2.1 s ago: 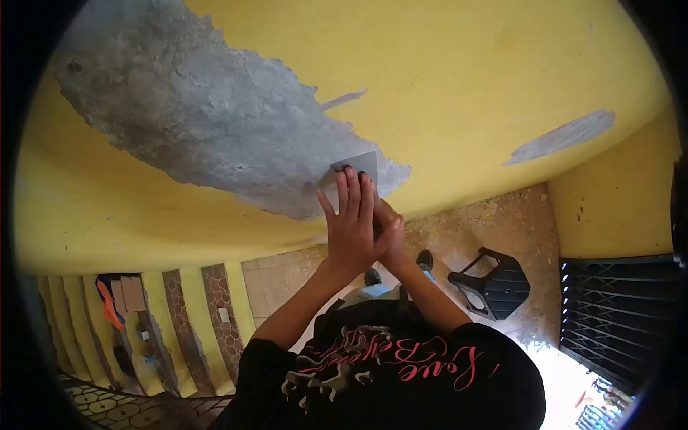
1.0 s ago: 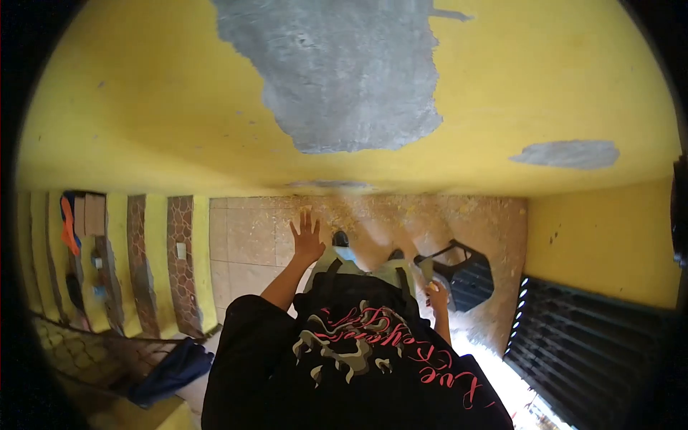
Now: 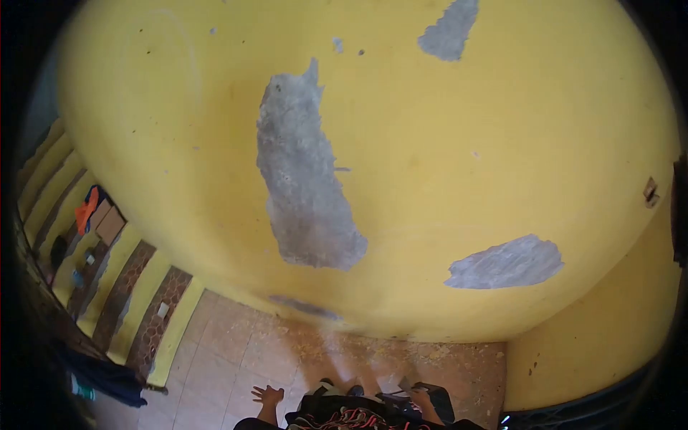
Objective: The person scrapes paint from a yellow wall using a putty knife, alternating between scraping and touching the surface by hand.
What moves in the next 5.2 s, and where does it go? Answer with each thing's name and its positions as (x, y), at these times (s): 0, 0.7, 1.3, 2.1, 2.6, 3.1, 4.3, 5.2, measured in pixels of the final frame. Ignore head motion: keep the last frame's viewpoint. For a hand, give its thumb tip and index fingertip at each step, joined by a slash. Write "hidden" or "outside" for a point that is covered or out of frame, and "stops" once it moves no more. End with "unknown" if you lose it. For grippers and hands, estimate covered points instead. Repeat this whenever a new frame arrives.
putty knife with wooden handle: (406, 385) (421, 288) (440, 147) (506, 126) (485, 133) (531, 85) (440, 59) (447, 58)
left hand: (284, 391)/(268, 387) (353, 321)/(344, 296) (444, 203)/(438, 139) (449, 88)/(454, 36) (429, 122)/(451, 82) (391, 109)/(422, 71) (404, 81)/(435, 59) (386, 77)/(406, 39)
right hand: (408, 390)/(407, 393) (421, 308)/(415, 305) (435, 181)/(427, 170) (481, 150)/(487, 136) (478, 153)/(502, 137) (544, 121)/(554, 109) (405, 98)/(437, 77) (419, 85)/(443, 82)

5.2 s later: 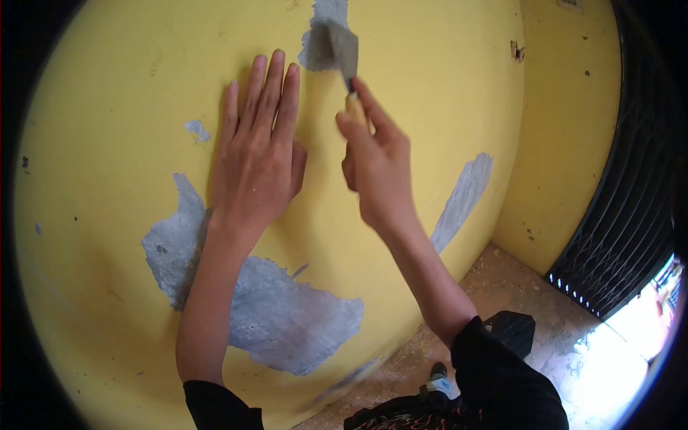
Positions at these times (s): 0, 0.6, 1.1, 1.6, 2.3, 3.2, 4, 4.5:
putty knife with wooden handle: (347, 64) (321, 67) (328, 60) (339, 45) (343, 40) (334, 42) (325, 43) (327, 35)
left hand: (283, 135)/(292, 65) (278, 129)/(287, 57) (278, 131)/(289, 59) (287, 113)/(294, 49) (276, 111)/(292, 42) (279, 110)/(291, 45) (282, 107)/(294, 42) (285, 107)/(294, 44)
right hand: (340, 118)/(348, 97) (310, 114)/(334, 76) (321, 106)/(338, 79) (337, 89)/(340, 74) (341, 84)/(339, 73) (312, 85)/(326, 64) (319, 77)/(336, 56) (317, 70)/(329, 59)

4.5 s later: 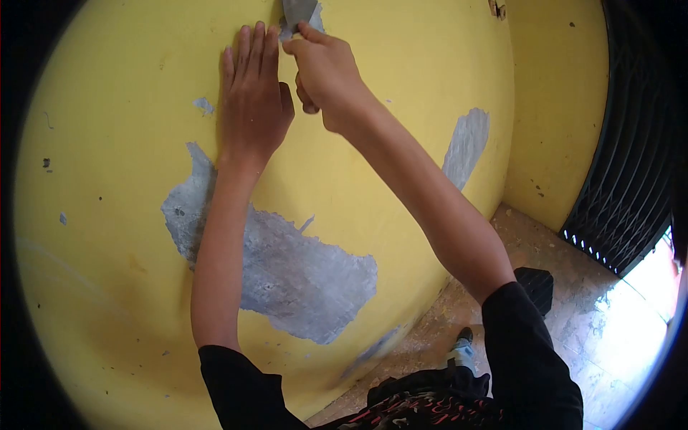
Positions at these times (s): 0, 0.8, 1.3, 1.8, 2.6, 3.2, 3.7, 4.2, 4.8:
putty knife with wooden handle: (297, 16) (303, 10) (302, 12) (292, 9) outside outside (370, 30) outside outside
left hand: (273, 79)/(271, 27) (274, 78)/(278, 29) (287, 81)/(287, 38) (292, 80)/(288, 39) (291, 84)/(291, 38) (302, 103)/(305, 58) (323, 112)/(333, 66) (295, 23)/(271, 10) (293, 36)/(260, 24)
right hand: (292, 43)/(304, 35) (302, 33)/(313, 19) (299, 42)/(313, 25) (292, 38)/(304, 19) (294, 24)/(302, 12) outside/(355, 2) (400, 39)/(402, 35) outside outside

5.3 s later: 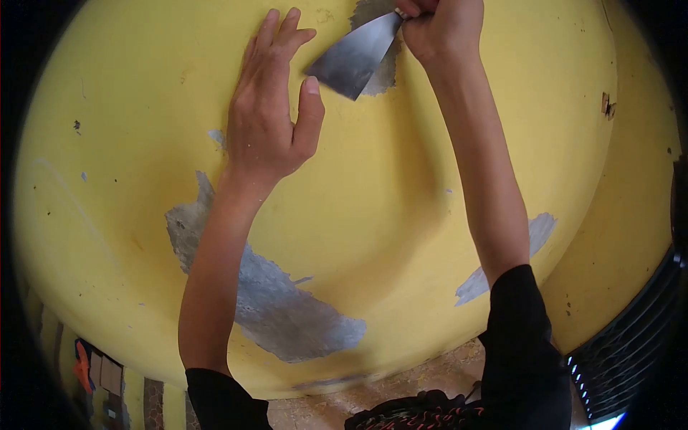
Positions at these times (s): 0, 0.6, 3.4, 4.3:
left hand: (306, 76)/(308, 36) (334, 77)/(331, 43) unknown

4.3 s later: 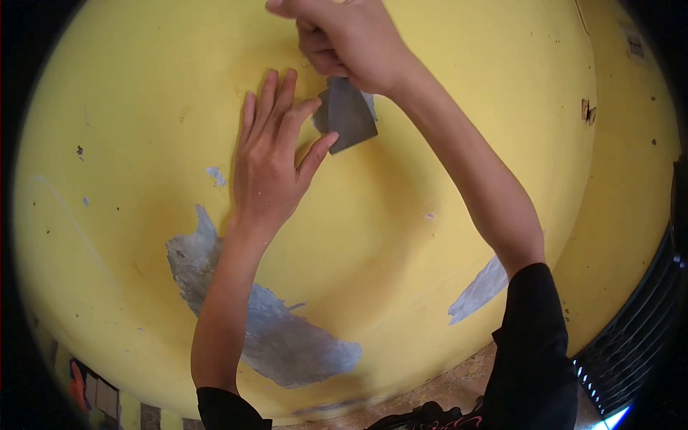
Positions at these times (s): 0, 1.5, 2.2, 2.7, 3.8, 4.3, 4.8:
putty knife with wooden handle: (346, 99) (356, 80) (360, 61) (368, 79) (378, 90) (371, 91) (364, 93)
right hand: outside/(320, 14) outside outside outside outside unknown

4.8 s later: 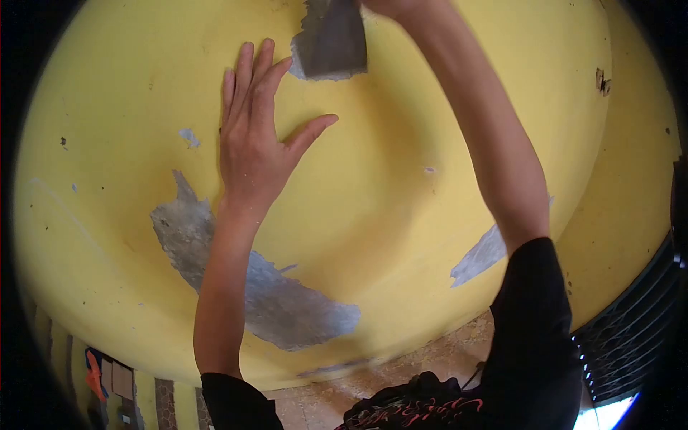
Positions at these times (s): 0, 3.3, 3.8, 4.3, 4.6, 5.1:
putty knife with wooden handle: (342, 29) hidden (351, 40) (360, 55) (467, 162) hidden

